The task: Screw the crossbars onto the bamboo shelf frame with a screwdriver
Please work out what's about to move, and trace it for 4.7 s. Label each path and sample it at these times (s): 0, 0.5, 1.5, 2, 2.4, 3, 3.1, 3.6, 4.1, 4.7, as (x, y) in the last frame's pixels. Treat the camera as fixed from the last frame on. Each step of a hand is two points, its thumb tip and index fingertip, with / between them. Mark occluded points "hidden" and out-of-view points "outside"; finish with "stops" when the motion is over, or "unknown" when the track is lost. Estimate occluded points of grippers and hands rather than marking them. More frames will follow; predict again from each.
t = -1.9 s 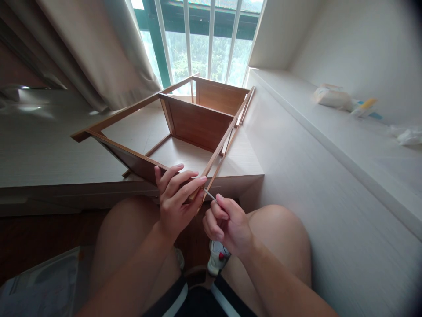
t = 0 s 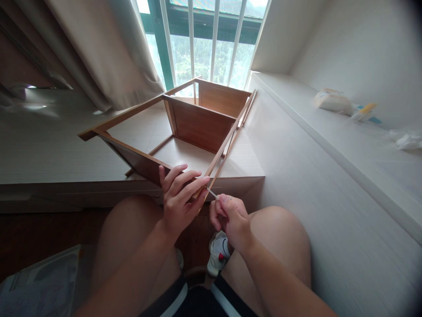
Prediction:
right hand: (222, 195)/(225, 218) (221, 196)/(224, 222) (222, 208)/(211, 208) (219, 198)/(212, 198) (217, 199)/(210, 194) (217, 200)/(211, 195) (217, 200)/(210, 195) (219, 196)/(218, 209) (219, 193)/(219, 215) (216, 199)/(216, 211)

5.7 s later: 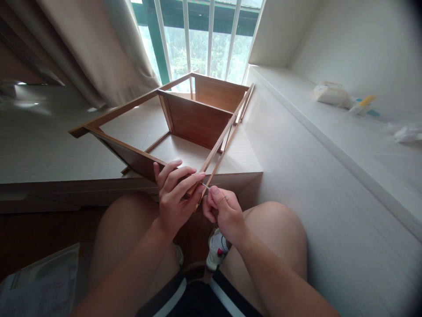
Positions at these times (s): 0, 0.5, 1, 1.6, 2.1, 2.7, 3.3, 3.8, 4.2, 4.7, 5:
right hand: (214, 187)/(215, 210) (221, 195)/(214, 210) (222, 190)/(210, 214) (220, 193)/(217, 210) stops

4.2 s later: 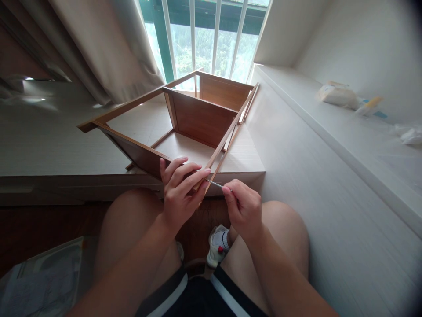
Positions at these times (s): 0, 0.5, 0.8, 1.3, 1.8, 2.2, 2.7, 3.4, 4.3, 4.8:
right hand: (225, 191)/(223, 199) (224, 188)/(224, 211) (224, 191)/(225, 206) (226, 186)/(224, 206) (226, 184)/(229, 208) (227, 184)/(230, 208) (224, 191)/(225, 212) stops

